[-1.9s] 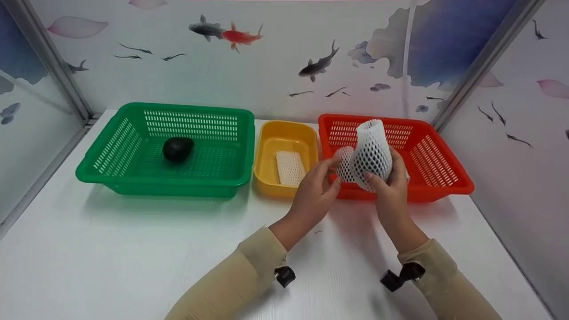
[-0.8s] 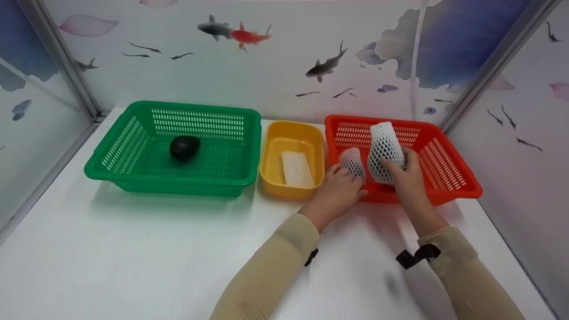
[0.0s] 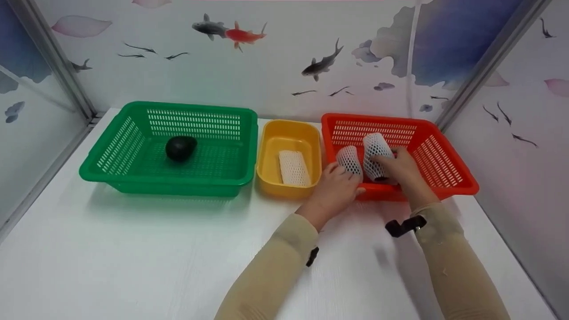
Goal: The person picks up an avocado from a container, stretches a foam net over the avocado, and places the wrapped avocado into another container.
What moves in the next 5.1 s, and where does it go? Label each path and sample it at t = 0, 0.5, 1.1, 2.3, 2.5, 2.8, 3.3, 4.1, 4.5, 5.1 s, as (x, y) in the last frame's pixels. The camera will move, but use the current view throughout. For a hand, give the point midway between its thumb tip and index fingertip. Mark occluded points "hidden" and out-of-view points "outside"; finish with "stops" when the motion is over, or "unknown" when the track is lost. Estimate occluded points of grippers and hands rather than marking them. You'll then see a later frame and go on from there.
avocado wrapped in white foam net: (378, 157) (373, 164) (370, 167) (368, 166) (368, 163) (372, 165) (381, 170) stops
left hand: (365, 187) (363, 188) (364, 189) (363, 189) (361, 191) (347, 191) (322, 185) (262, 161) (239, 156) (208, 153)
right hand: (383, 154) (377, 161) (377, 164) (375, 157) (367, 158) (356, 163) (335, 165) (288, 172) (260, 177) (231, 184)

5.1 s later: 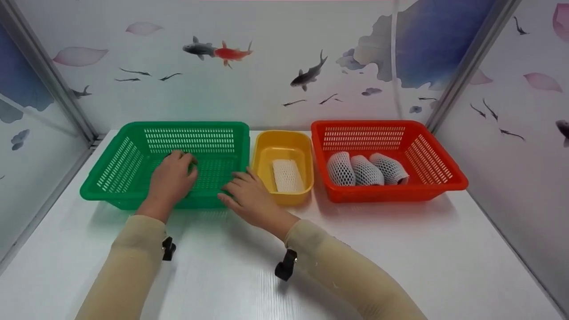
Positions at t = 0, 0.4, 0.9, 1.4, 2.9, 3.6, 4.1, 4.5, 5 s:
dark avocado: (190, 163) (183, 161) (184, 160) (184, 160) (193, 159) (206, 152) (225, 152) (241, 159) (255, 172)
left hand: (202, 167) (191, 167) (188, 163) (192, 165) (199, 161) (212, 153) (230, 154) (244, 161) (258, 173)
right hand: (225, 195) (226, 196) (226, 197) (226, 198) (226, 191) (241, 174) (246, 163) (250, 162) (259, 176)

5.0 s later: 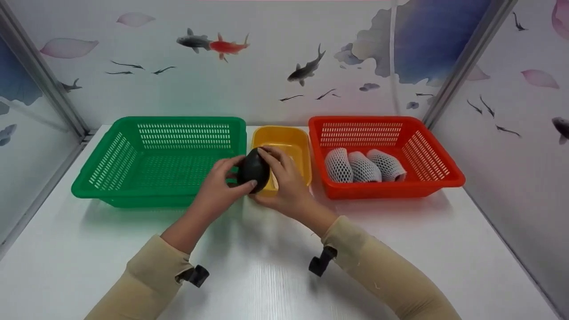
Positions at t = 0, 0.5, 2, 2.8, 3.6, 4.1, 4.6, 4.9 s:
dark avocado: (254, 171) (263, 183) (281, 227) (284, 233) (299, 231) (296, 231) (288, 236) (286, 236)
left hand: (256, 170) (265, 180) (282, 222) (285, 227) stops
right hand: (257, 173) (267, 189) (290, 228) (292, 234) (296, 231) (296, 230) (294, 236) (292, 237)

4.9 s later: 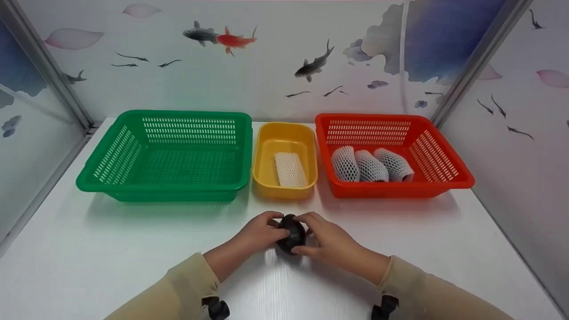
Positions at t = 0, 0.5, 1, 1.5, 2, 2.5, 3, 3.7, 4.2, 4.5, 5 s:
left hand: (291, 225) (286, 215) (285, 204) (281, 187) (278, 178) (278, 181) (279, 182) (283, 182) (290, 180) (296, 183) (289, 182)
right hand: (298, 235) (300, 233) (303, 220) (295, 200) (290, 194) (290, 195) (290, 197) (290, 180) (291, 178) (294, 181) (297, 187)

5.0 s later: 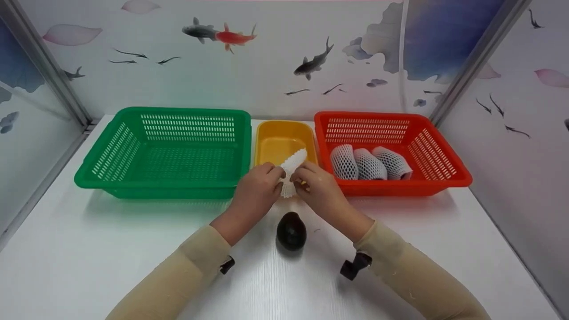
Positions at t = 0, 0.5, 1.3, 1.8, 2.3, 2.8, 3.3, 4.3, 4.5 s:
white foam net sleeve: (291, 171) (290, 177) (286, 170) (292, 174) (300, 182) (302, 185) (300, 191) (293, 203) (292, 206)
left hand: (287, 180) (287, 185) (291, 187) (289, 193) (288, 201) (288, 207) (284, 213) (277, 230) (276, 232)
right hand: (296, 185) (299, 187) (300, 184) (302, 207) (298, 224) (299, 229) (300, 233) (306, 239) (307, 241)

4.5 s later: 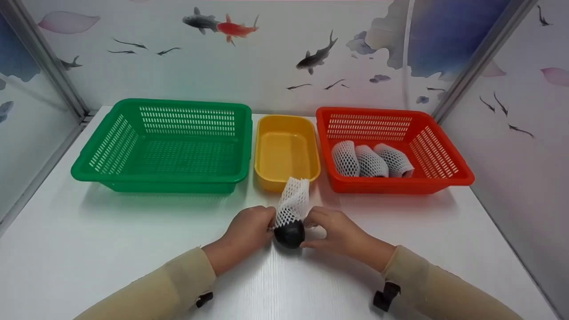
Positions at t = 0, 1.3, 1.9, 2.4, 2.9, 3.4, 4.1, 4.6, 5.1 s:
dark avocado: (290, 230) (283, 227) (282, 225) (282, 224) (280, 223) (279, 221) (283, 215) (287, 206) (290, 197)
white foam net sleeve: (293, 202) (285, 205) (279, 202) (280, 203) (282, 205) (278, 204) (281, 196) (286, 188) (290, 187)
left hand: (276, 228) (285, 232) (283, 226) (283, 227) (281, 227) (280, 228) (285, 214) (290, 210) (291, 206)
right hand: (307, 238) (300, 231) (296, 230) (296, 230) (295, 233) (296, 226) (296, 218) (297, 212) (301, 207)

